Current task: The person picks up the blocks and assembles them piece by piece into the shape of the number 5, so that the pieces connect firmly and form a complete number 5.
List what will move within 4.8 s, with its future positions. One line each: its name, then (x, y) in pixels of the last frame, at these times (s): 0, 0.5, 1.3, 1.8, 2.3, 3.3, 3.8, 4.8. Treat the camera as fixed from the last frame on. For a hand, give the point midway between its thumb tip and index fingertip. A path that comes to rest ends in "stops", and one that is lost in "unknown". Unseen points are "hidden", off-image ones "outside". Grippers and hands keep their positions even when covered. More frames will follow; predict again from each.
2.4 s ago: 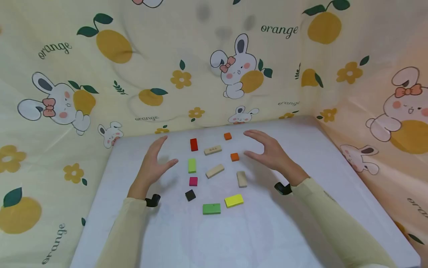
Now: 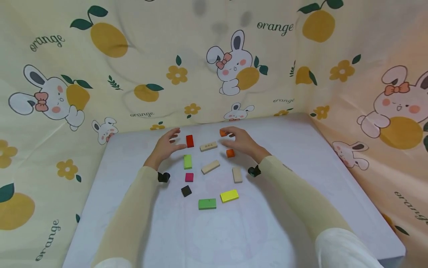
wooden block with printed marks: (209, 147) (209, 147) (209, 147) (208, 146) (208, 146) (207, 146) (207, 146) (206, 138)
left hand: (187, 136) (190, 137) (195, 138) (194, 139) (195, 140) (195, 140) (195, 141) (201, 140)
right hand: (225, 136) (222, 137) (218, 141) (216, 144) (216, 144) (216, 145) (216, 145) (216, 137)

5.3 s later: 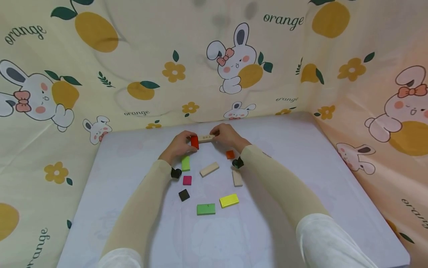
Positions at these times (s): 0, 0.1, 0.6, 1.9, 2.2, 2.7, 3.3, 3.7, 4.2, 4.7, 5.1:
right hand: (216, 137) (215, 137) (214, 137) (224, 127) (229, 127) (228, 130) (228, 132) (227, 132) (223, 133) (221, 136) (220, 137)

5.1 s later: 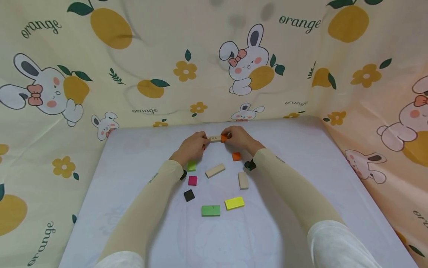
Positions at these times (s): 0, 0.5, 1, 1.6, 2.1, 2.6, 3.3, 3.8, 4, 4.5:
lime green rectangular block: (192, 166) (192, 166) (192, 166) (192, 166) (192, 166) (192, 166) (192, 163) (192, 162) (194, 160) (200, 156)
left hand: (212, 147) (212, 145) (207, 132) (194, 134) (194, 157) (194, 163) (195, 163) (196, 161) (197, 159) (203, 155)
right hand: (227, 138) (227, 138) (228, 133) (222, 133) (213, 142) stops

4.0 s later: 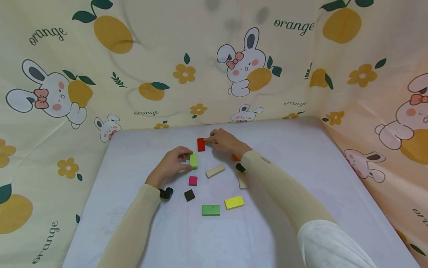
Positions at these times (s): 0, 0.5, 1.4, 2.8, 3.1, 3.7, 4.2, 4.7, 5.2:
lime green rectangular block: (194, 161) (200, 157) (203, 156) stops
right hand: (213, 142) (213, 142) (212, 144) (216, 140) (222, 139) (222, 158) (220, 168) stops

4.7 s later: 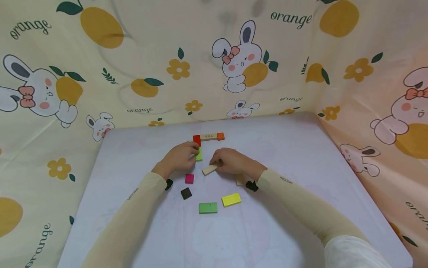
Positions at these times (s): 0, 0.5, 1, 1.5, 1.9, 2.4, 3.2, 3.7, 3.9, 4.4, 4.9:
plain wooden block: (211, 168) (212, 165) (211, 157) stops
left hand: (201, 156) (201, 158) (201, 157) (201, 156) (201, 157) (201, 156) (207, 163) (212, 166) stops
right hand: (217, 168) (218, 165) (218, 156) (217, 156) (216, 156) (216, 156) (217, 156) (217, 157) (217, 157) (219, 153) (235, 141)

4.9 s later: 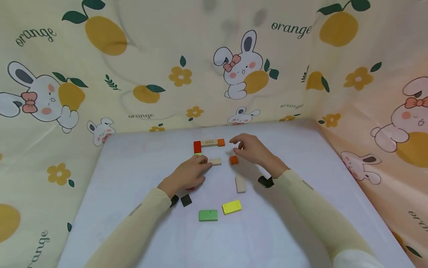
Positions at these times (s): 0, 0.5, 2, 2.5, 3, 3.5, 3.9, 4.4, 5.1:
small orange square block: (233, 160) (233, 160) (233, 159) (233, 159) (233, 159) (231, 157) (229, 156) (226, 158) (225, 159)
right hand: (236, 147) (239, 156) (237, 159) (236, 160) (236, 159) (234, 158) (232, 157) (229, 159) (227, 161)

